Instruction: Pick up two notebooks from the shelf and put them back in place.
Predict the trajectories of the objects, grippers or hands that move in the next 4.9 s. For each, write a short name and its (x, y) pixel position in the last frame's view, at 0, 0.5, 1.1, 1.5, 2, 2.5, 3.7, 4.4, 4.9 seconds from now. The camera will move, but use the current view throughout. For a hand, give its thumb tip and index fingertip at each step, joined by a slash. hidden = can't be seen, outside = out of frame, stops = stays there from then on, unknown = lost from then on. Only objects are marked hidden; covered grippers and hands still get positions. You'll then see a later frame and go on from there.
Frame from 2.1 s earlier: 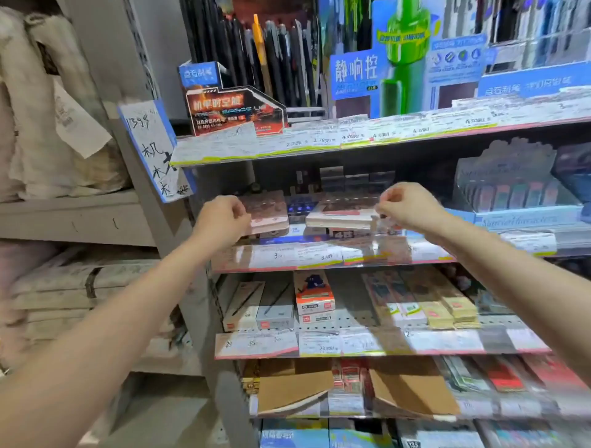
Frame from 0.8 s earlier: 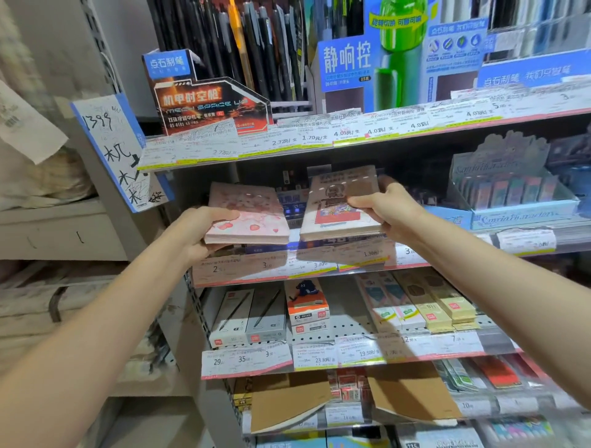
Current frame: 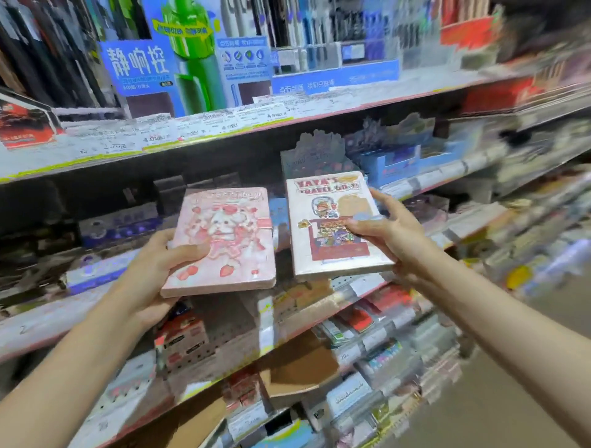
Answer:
pink strawberry notebook: (224, 240) (430, 201) outside outside outside outside outside outside outside
white Yaya's Travel notebook: (334, 224) (559, 202) outside outside outside outside outside outside outside
left hand: (213, 248)/(204, 229) (454, 212)/(400, 197) outside/(559, 176) outside outside outside outside outside outside
right hand: (346, 228)/(357, 194) (567, 206)/(573, 174) outside outside outside outside outside outside outside

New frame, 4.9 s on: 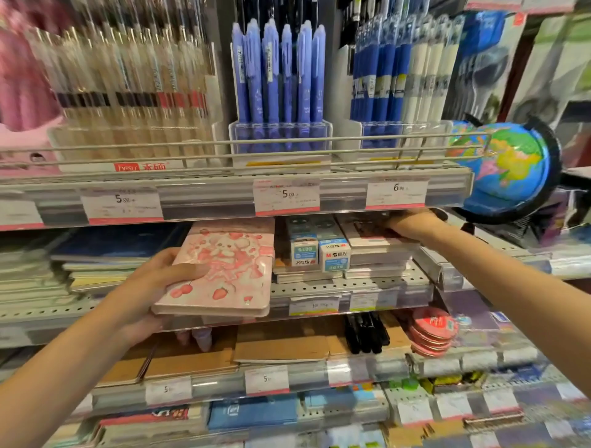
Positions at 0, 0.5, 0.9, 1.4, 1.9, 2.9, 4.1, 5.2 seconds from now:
pink strawberry notebook: (223, 266) (203, 270) (182, 270) (174, 273) (162, 277) (141, 279) (296, 242) (296, 224)
white Yaya's Travel notebook: (371, 231) (376, 230) (380, 229) (380, 229) (380, 229) (380, 229) (380, 229) (311, 246)
blue and white eraser box: (303, 242) (303, 242) (276, 241) (283, 241) (283, 244) (237, 246) (212, 245) (212, 245)
blue and white eraser box: (332, 244) (332, 244) (308, 235) (308, 243) (294, 224) (265, 232) hidden hidden
left hand: (220, 280)/(209, 249) (192, 287)/(190, 251) (167, 276)/(166, 252) (155, 280)/(159, 253) (140, 286)/(144, 263) (115, 289)/(124, 258) (303, 278)/(277, 220) (293, 238)/(291, 208)
right hand: (378, 220)/(378, 215) (332, 273)/(324, 221) (308, 254)/(304, 215) (298, 269)/(302, 229) (275, 229)/(284, 219) (250, 239)/(266, 228) (310, 256)/(316, 211) (334, 284)/(324, 270)

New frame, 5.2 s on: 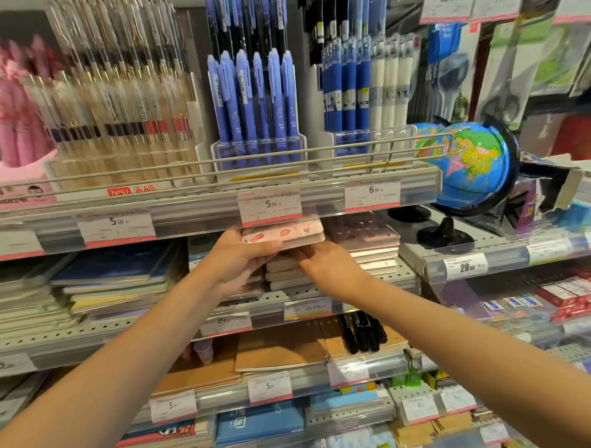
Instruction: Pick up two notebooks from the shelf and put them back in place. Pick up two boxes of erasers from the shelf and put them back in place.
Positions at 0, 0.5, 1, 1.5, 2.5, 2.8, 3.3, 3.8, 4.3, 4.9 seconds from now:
pink strawberry notebook: (283, 232) (312, 233) (357, 225) (361, 230) (360, 230) (360, 230) (360, 230) hidden hidden hidden
white Yaya's Travel notebook: (300, 251) (288, 246) (288, 246) (288, 246) (288, 246) (288, 246) (288, 246) (288, 246) hidden hidden
blue and white eraser box: (200, 250) (200, 250) (200, 250) (200, 250) (197, 266) (188, 274) (97, 307) outside outside hidden
blue and white eraser box: hidden (232, 254) (232, 254) (232, 254) (233, 260) (236, 260) (187, 274) (25, 313) outside hidden
left hand: (279, 245)/(275, 217) (314, 249)/(305, 226) (366, 234)/(343, 237) (363, 249)/(339, 237) (219, 289)/(206, 250) (211, 301)/(201, 260) (131, 358)/(112, 309) outside outside unknown
right hand: (325, 286)/(314, 273) (335, 249)/(344, 212) (372, 234)/(373, 213) (374, 241)/(378, 216) (231, 288)/(227, 246) (236, 286)/(229, 243) (200, 312)/(186, 258) (68, 363)/(59, 297) outside outside

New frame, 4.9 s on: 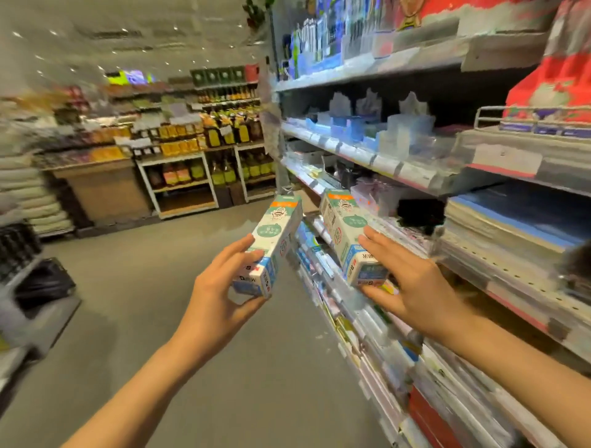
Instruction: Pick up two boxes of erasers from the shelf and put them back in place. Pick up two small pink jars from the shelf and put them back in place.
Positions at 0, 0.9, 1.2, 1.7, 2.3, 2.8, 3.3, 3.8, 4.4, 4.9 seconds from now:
blue and white eraser box: (270, 243) (204, 156) (212, 150) (241, 141) (275, 140) (297, 148) (302, 152) (300, 151) (288, 144) (278, 138)
blue and white eraser box: (351, 236) (249, 156) (246, 153) (262, 146) (284, 145) (298, 149) (304, 154) (303, 153) (291, 147) (280, 141)
left hand: (271, 294)/(264, 255) (205, 175)/(204, 159) (211, 166)/(210, 151) (240, 153)/(240, 142) (273, 154)/(277, 144) (298, 158)/(306, 151) (302, 164)/(310, 158) (301, 161)/(309, 157) (290, 150)/(288, 147) (277, 158)/(279, 158)
right hand: (359, 286)/(359, 236) (250, 175)/(251, 156) (246, 168)/(249, 154) (263, 161)/(263, 145) (282, 160)/(287, 148) (299, 157)/(307, 150) (302, 165)/(312, 158) (301, 161)/(310, 158) (289, 149)/(295, 147) (277, 159)/(281, 158)

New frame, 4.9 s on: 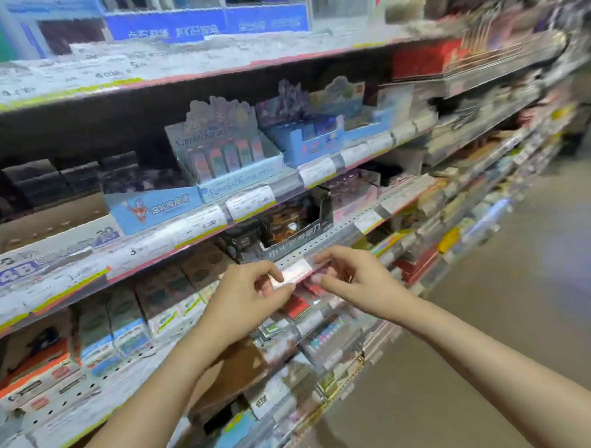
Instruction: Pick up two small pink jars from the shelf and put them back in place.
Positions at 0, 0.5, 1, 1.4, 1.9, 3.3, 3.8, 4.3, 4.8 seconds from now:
small pink jar: hidden hidden hidden hidden (545, 101) (481, 140) (501, 131) (525, 133) (576, 137)
small pink jar: hidden hidden hidden hidden (551, 98) (484, 139) (503, 130) (523, 128) (545, 133)
left hand: (294, 287)/(283, 289) (544, 217)/(527, 220) (585, 170)/(576, 171) (569, 130)/(561, 132) (563, 119)/(559, 120) (482, 140)/(471, 141) (497, 142)/(492, 137) (516, 147)/(510, 145) (558, 153)/(551, 155)
right hand: (311, 278)/(312, 267) (579, 216)/(575, 212) outside outside (585, 112)/(581, 111) (483, 141)/(480, 142) (501, 138)/(493, 135) (519, 140)/(513, 133) (541, 148)/(534, 139)

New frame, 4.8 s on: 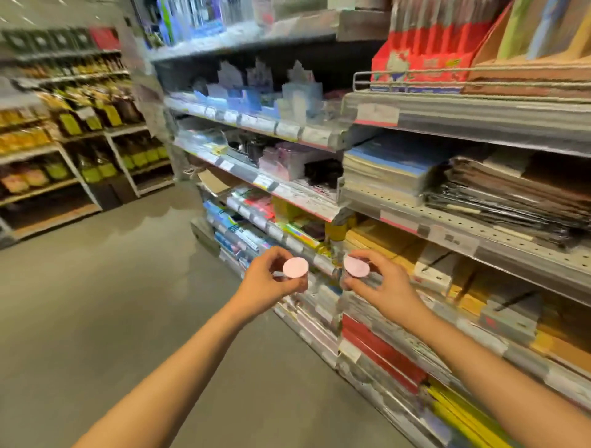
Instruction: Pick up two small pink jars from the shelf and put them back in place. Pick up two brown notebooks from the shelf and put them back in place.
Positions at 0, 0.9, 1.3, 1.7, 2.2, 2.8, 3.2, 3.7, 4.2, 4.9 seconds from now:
small pink jar: (295, 269) (235, 154) (255, 146) (266, 145) (263, 144) (259, 142) (245, 138) (245, 138) hidden hidden
small pink jar: (356, 267) (267, 157) (271, 147) (266, 141) (263, 140) (253, 137) (243, 135) (243, 135) hidden hidden
left hand: (307, 284)/(295, 268) (248, 169)/(243, 158) (265, 159)/(268, 155) (277, 159)/(276, 161) (276, 158)/(286, 154) (274, 159)/(278, 159) (268, 157)/(275, 152) (227, 155)/(232, 154) (173, 162)/(175, 166) (180, 162)/(176, 162)
right hand: (342, 279)/(345, 257) (268, 169)/(273, 158) (280, 160)/(285, 154) (283, 156)/(286, 154) (284, 160)/(288, 151) (282, 159)/(285, 154) (280, 155)/(289, 152) (230, 157)/(238, 155) (197, 171)/(199, 169) (215, 179)/(220, 182)

